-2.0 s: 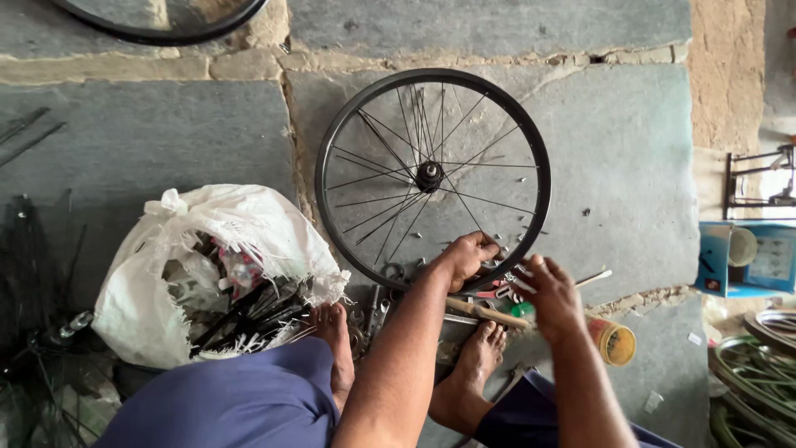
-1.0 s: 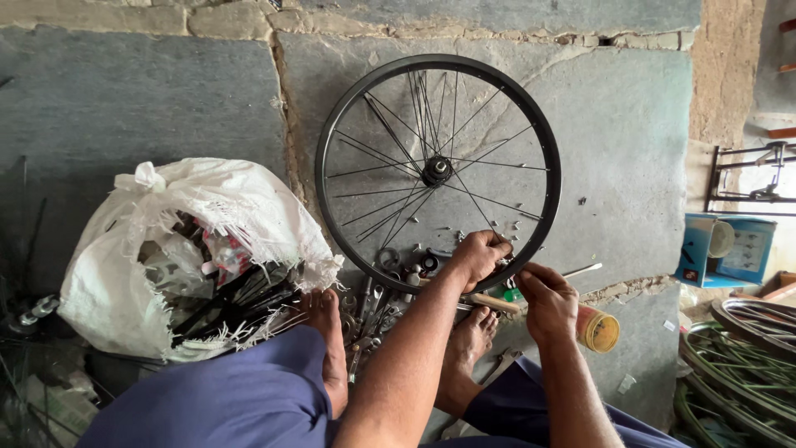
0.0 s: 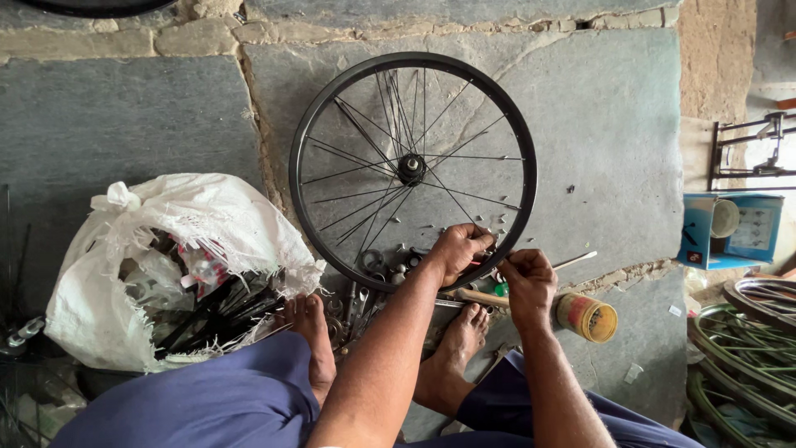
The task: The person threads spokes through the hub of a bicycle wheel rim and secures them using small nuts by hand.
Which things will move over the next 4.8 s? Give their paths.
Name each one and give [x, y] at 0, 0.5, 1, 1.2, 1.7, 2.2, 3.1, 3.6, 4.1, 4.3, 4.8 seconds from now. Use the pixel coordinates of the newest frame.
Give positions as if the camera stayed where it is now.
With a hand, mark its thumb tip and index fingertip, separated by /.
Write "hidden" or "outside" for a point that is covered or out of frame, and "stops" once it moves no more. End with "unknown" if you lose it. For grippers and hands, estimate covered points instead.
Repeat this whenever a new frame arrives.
black spoked bicycle wheel: [413, 171] [418, 171] [417, 171] [416, 174] [417, 168] [420, 170] [416, 176] [414, 173] [424, 181] stops
left hand: [492, 239]/[494, 240] [501, 244]/[498, 249] [501, 249]/[497, 238] [495, 247]/[498, 239] [499, 236]/[496, 234] [499, 240]/[498, 239] [499, 238]/[489, 241] [493, 237]/[483, 241] [432, 86]/[429, 89] [323, 100]/[298, 85] [311, 114]/[304, 104]
right hand: [501, 261]/[513, 259] [502, 263]/[508, 256] [502, 254]/[503, 247] [500, 254]/[502, 247] [499, 252]/[500, 244] [504, 257]/[505, 248] [512, 255]/[506, 247] [496, 255]/[508, 233] [498, 257]/[506, 236] stops

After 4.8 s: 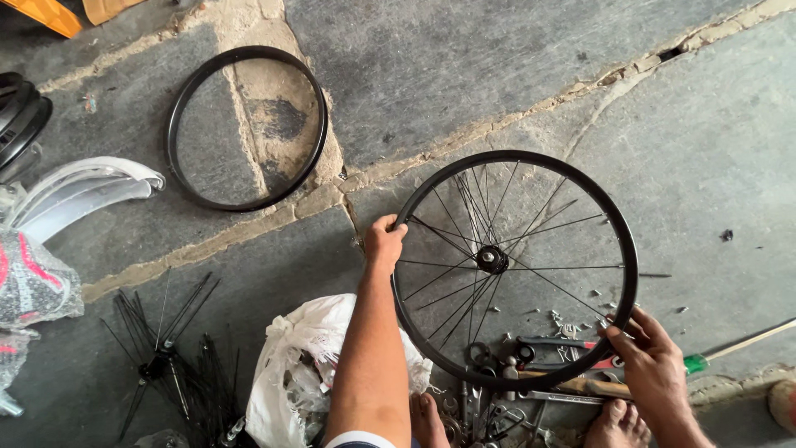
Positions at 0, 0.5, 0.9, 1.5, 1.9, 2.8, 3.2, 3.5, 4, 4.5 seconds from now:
black spoked bicycle wheel: [510, 266] [496, 265] [493, 260] [491, 261] [491, 265] [497, 251] [492, 254] [484, 253] stops
left hand: [405, 225]/[400, 218] [448, 191]/[439, 180] [592, 325]/[591, 313] [594, 311]/[591, 312] [596, 315]/[593, 310] [510, 269]/[501, 271] [467, 244]/[468, 234] [458, 249]/[453, 250] [477, 283]/[469, 280] [502, 281]/[459, 273]
right hand: [614, 331]/[623, 309] [604, 327]/[604, 324] [594, 336]/[615, 316] [595, 331]/[620, 311] [595, 331]/[619, 311] [565, 341]/[566, 339] [551, 352]/[554, 349] [556, 340]/[560, 336] [559, 330]/[582, 309] [559, 331]/[584, 311]

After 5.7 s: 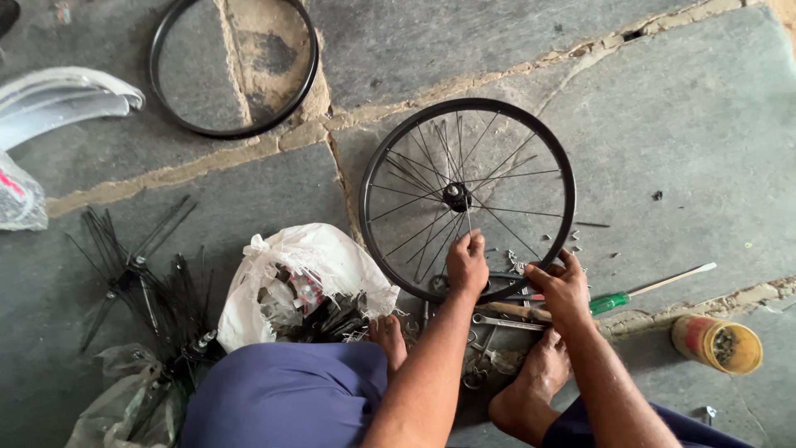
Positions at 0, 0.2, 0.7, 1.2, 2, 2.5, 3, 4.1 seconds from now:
left hand: [482, 236]/[478, 231] [489, 240]/[482, 234] [483, 241]/[457, 235] [465, 248]/[455, 241] [506, 266]/[502, 270] [526, 240]/[530, 250] [535, 235]/[538, 243] [545, 233]/[548, 238]
right hand: [530, 267]/[551, 248] [538, 264]/[554, 247] [537, 258]/[550, 243] [532, 260]/[550, 241] [566, 235]/[567, 231] [564, 226]/[569, 230] [577, 244]/[574, 246] [558, 253]/[567, 248]

